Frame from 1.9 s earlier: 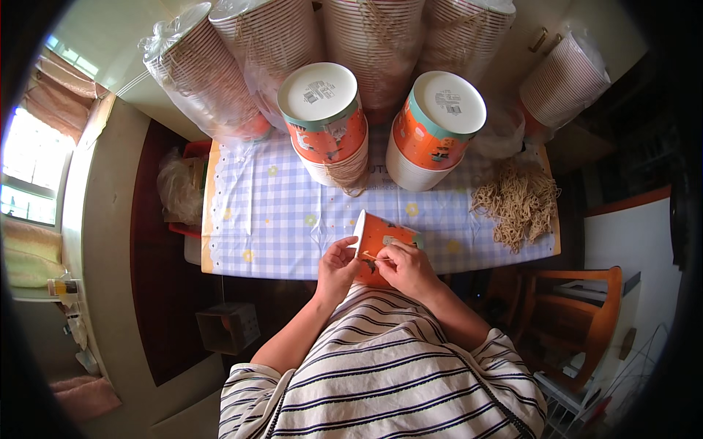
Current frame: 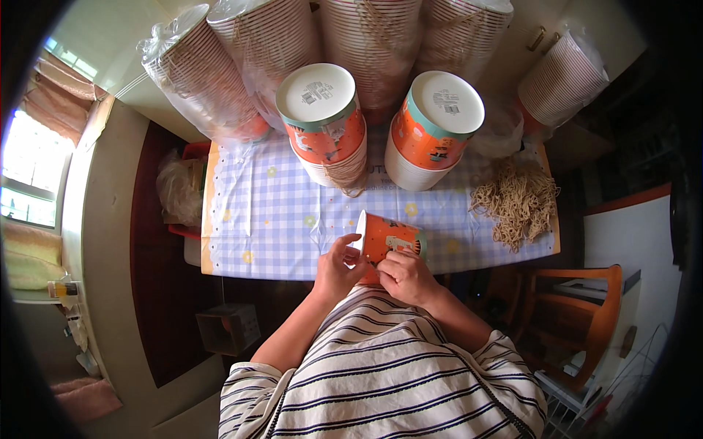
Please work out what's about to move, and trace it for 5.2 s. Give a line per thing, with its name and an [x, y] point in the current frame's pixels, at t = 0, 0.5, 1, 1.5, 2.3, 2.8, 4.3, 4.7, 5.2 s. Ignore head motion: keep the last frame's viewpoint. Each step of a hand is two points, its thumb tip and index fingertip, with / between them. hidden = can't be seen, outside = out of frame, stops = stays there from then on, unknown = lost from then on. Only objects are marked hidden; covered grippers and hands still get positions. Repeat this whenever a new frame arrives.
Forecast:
orange paper bucket with white interior: [388, 244] [387, 243] [387, 241] [386, 245] [356, 219] stops
piece of tan twine: [372, 264] [374, 265] [375, 254] [401, 232] [404, 244] [406, 224] [378, 270] [377, 270] [401, 251]
left hand: [365, 259]/[357, 237] [363, 257]/[355, 237] [366, 267]/[362, 242] [348, 262]/[358, 253] [376, 260]/[379, 251] [387, 278]/[390, 260] [364, 267]/[374, 275] [367, 274]/[373, 280] [372, 289]/[375, 293]
right hand: [383, 272]/[386, 273] [385, 268]/[387, 269] [387, 259]/[391, 258] [407, 230]/[404, 233] [405, 256]/[403, 262] [420, 239]/[411, 249] [382, 272]/[380, 266] [382, 274]/[379, 268] [382, 286]/[380, 282]

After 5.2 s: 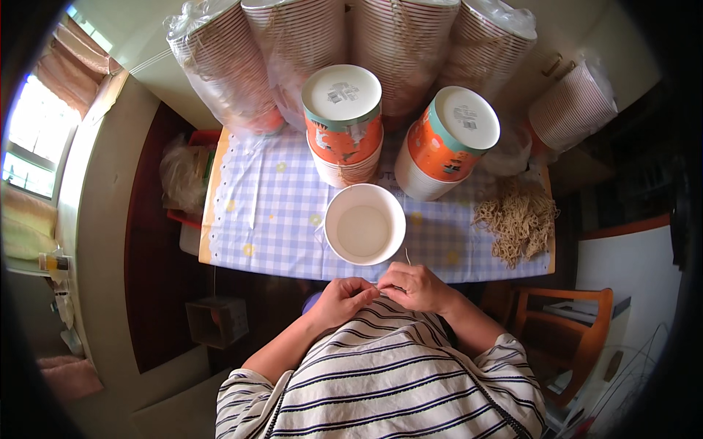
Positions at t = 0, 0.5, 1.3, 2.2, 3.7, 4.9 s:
orange paper bucket with white interior: [365, 224] [365, 224] [365, 224] [371, 249] [357, 262] [360, 263]
piece of tan twine: [406, 257] [407, 257] [413, 252] [368, 197] hidden hidden
left hand: [374, 292]/[376, 296] [372, 292]/[376, 295] [378, 287]/[379, 280] [328, 269]/[339, 265] [324, 262]/[325, 259] [325, 249]/[323, 264]
right hand: [386, 290]/[384, 285] [383, 291]/[381, 285] [396, 276]/[398, 273] [377, 219]/[377, 216] [378, 253]/[380, 247] [383, 249]/[386, 245]

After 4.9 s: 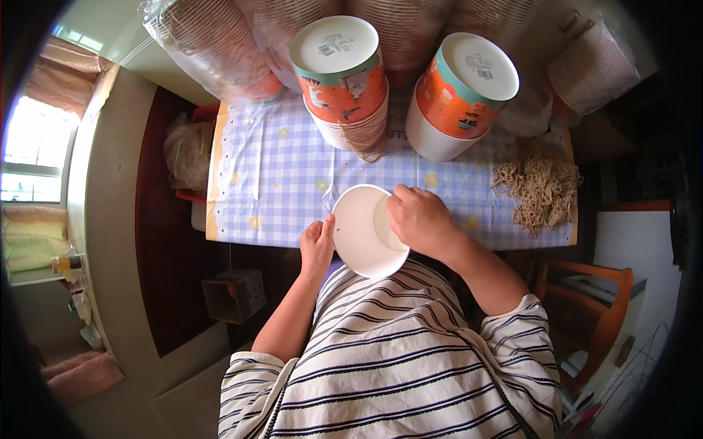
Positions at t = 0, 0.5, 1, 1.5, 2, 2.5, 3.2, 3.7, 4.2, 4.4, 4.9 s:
orange paper bucket with white interior: [371, 230] [380, 201] [391, 194] [398, 215] [398, 219] [398, 218] [398, 217] [394, 203] [400, 198] stops
piece of tan twine: hidden [386, 192] [431, 190] [431, 192] [428, 199] [429, 199] [429, 200] [431, 220] [434, 217] [433, 217] [397, 235]
left hand: [333, 217]/[333, 233] [347, 238]/[352, 238] [361, 240]/[361, 242] [364, 238]/[361, 246] [363, 246]/[362, 252] [362, 245]/[361, 251] [363, 245]/[362, 251] [364, 233]/[362, 241] [379, 249]/[377, 244] [380, 244]/[380, 242] [356, 254]/[358, 256]
right hand: [394, 216]/[397, 211] [392, 191]/[394, 188] [390, 229]/[392, 226] [391, 240]/[391, 240] [382, 252]/[383, 250] [381, 251]/[384, 248] [380, 252]/[384, 249] [387, 246]/[380, 243] [396, 249]/[377, 230] [396, 247]/[375, 230] [406, 243]/[391, 224]

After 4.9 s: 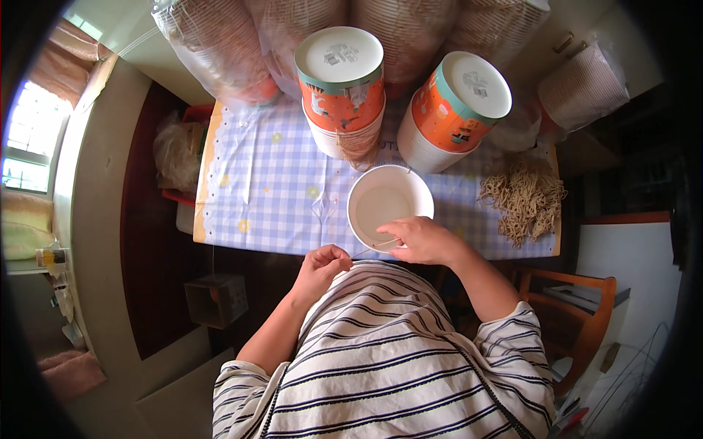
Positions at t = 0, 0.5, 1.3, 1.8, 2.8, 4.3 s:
piece of tan twine: [387, 243] [427, 203] [422, 198] [412, 200] [412, 201] [386, 200]
left hand: [346, 261]/[348, 262] [349, 240]/[354, 242] [365, 240]/[368, 240] [351, 236]/[355, 235] [355, 245]/[354, 242] [356, 251]/[355, 250]
right hand: [396, 251]/[382, 232] [385, 237]/[389, 233] [364, 236]/[364, 232] [374, 239]/[374, 233] [368, 247]/[369, 240] [370, 249]/[364, 249]

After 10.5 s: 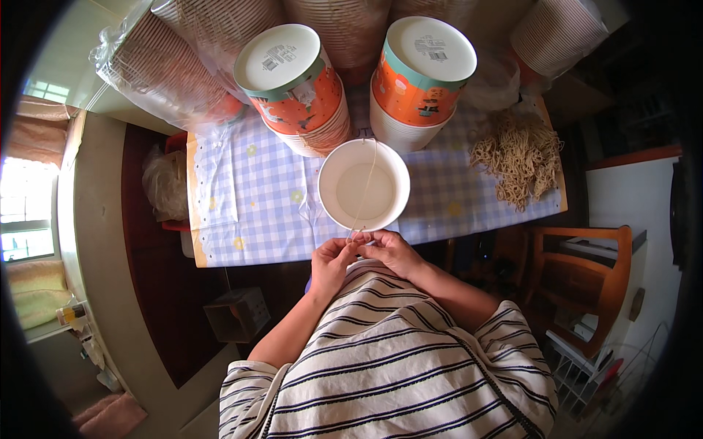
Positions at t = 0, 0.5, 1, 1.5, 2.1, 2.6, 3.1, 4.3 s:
right hand: [360, 247]/[353, 239] [364, 242]/[360, 240] [363, 242]/[361, 237] [364, 241]/[362, 237] [363, 242]/[362, 238] [365, 241]/[364, 236] stops

